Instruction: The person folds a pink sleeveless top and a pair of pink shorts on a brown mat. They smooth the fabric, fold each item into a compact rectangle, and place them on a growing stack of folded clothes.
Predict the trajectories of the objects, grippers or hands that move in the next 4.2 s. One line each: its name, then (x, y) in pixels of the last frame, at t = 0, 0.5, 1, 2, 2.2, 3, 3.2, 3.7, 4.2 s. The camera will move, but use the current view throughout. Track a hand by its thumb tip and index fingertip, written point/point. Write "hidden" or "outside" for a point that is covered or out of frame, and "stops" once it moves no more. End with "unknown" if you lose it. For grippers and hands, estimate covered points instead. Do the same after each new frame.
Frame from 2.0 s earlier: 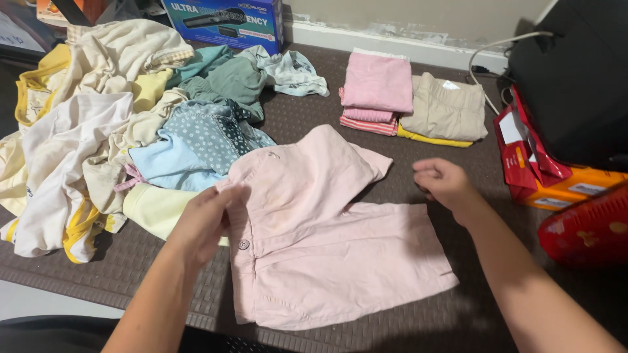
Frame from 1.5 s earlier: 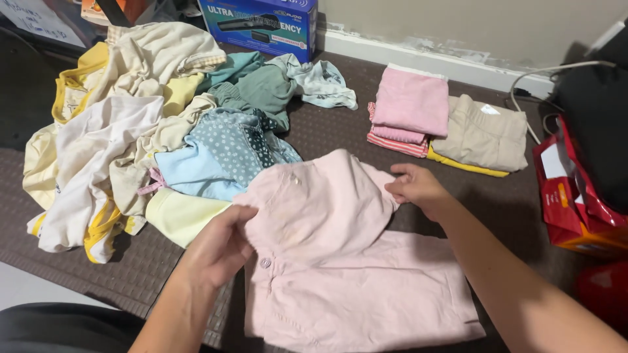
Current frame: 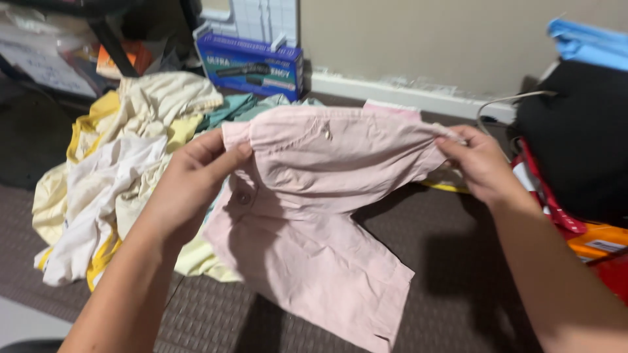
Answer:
light pink shorts: (319, 201) (343, 147) (400, 184) (397, 169) (384, 176) (425, 199) (414, 192) (365, 243) (365, 273)
left hand: (246, 149)/(258, 146) (314, 46)/(318, 31) (400, 106)/(391, 98) (337, 116)/(361, 118) (392, 65)/(392, 107) (416, 130)/(411, 109) (395, 115)/(390, 91) (292, 237)/(287, 232) (307, 287)/(299, 274)
right hand: (440, 141)/(438, 137) (484, 113)/(492, 93) (438, 73)/(415, 47) (461, 87)/(464, 66) (395, 133)/(401, 101) (439, 149)/(410, 101) (463, 211)/(425, 178) (463, 214)/(461, 214) (451, 284)/(462, 278)

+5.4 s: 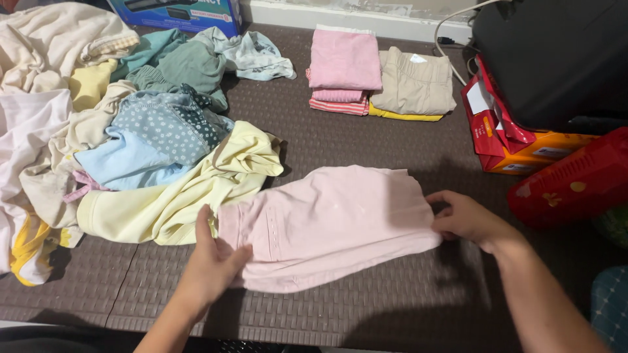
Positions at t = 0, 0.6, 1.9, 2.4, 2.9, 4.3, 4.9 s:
light pink shorts: (326, 226) (324, 231) (329, 223) (330, 227) (332, 225) (328, 214) (313, 214)
left hand: (251, 247)/(202, 210) (233, 231)/(226, 236) (251, 257)/(243, 224) (234, 259)/(215, 204) (327, 235)/(321, 192) (317, 247)/(319, 210) (313, 165)/(304, 141)
right hand: (432, 228)/(423, 205) (403, 172)/(401, 165) (428, 208)/(413, 183) (432, 204)/(428, 178) (338, 160)/(343, 163) (327, 163)/(315, 150) (326, 190)/(315, 175)

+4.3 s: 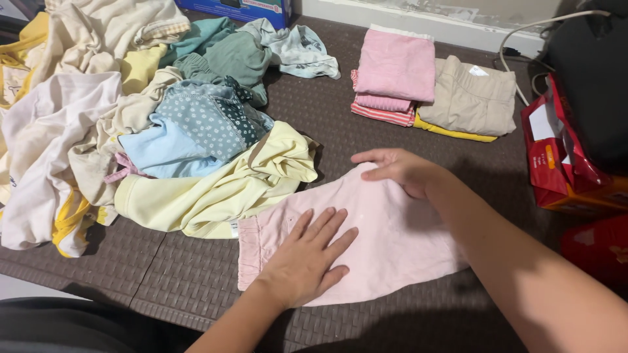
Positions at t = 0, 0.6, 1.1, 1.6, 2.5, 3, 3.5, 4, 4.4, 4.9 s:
light pink shorts: (361, 235) (346, 234) (353, 228) (353, 226) (351, 236) (341, 247) (338, 254) (343, 257) (339, 252) (334, 250)
left hand: (346, 269)/(352, 229) (350, 178)/(343, 152) (349, 183)/(335, 155) (357, 173)/(352, 167) (337, 214)/(348, 202) (296, 213)/(290, 205) (261, 222)/(256, 216) (326, 227)/(322, 216) (387, 271)/(379, 227) (383, 269)/(376, 228)
right hand: (365, 179)/(353, 161) (361, 208)/(352, 191) (394, 197)/(409, 169) (379, 210)/(376, 185) (371, 218)/(368, 191) (373, 229)/(382, 226) (377, 235)/(383, 199) (369, 249)/(371, 210) (397, 227)/(404, 200) (426, 225)/(448, 205)

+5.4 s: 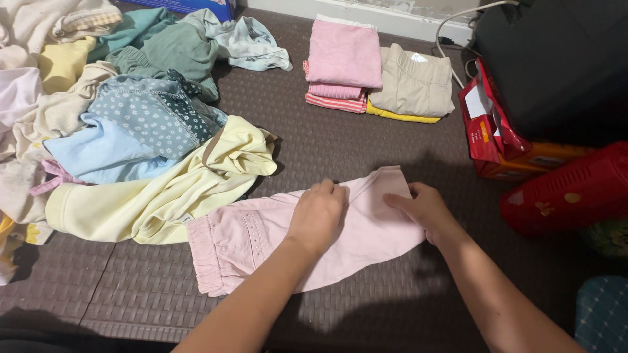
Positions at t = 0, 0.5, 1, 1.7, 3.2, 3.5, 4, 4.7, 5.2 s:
light pink shorts: (309, 233) (302, 240) (289, 244) (275, 241) (292, 242) (295, 242) (288, 241) (287, 241) (281, 237)
left hand: (340, 204)/(342, 198) (366, 244)/(346, 208) (334, 204)/(340, 195) (316, 221)/(321, 206) (334, 189)/(333, 184) (339, 179)/(337, 180) (327, 181)/(316, 181) (317, 194)/(309, 193) (314, 184)/(304, 173)
right hand: (385, 199)/(396, 191) (388, 197)/(384, 190) (347, 209)/(344, 187) (327, 216)/(316, 196) (355, 274)/(356, 244) (368, 261)/(360, 251) (370, 263)/(372, 249) (331, 279)/(329, 270) (338, 269)/(336, 257)

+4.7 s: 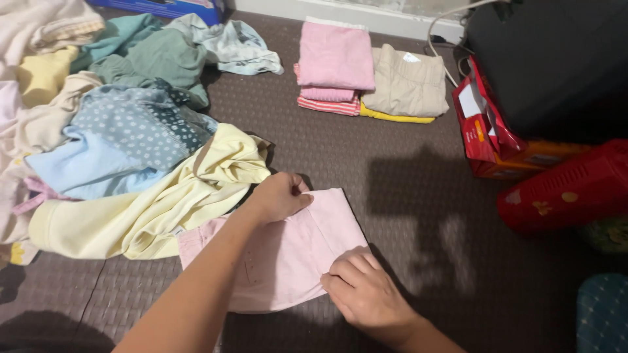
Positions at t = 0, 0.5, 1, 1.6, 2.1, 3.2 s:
light pink shorts: (281, 251) (274, 248) (276, 251) (272, 250) (275, 256) (263, 266)
left hand: (310, 199)/(302, 198) (307, 190)/(296, 179) (313, 192)/(306, 189) (336, 187)/(334, 181) (294, 203)/(295, 188) (201, 267)/(164, 241)
right hand: (328, 290)/(325, 281) (335, 279)/(332, 267) (333, 287)/(329, 278) (370, 278)/(360, 264) (338, 241)/(338, 230) (285, 250)/(282, 208)

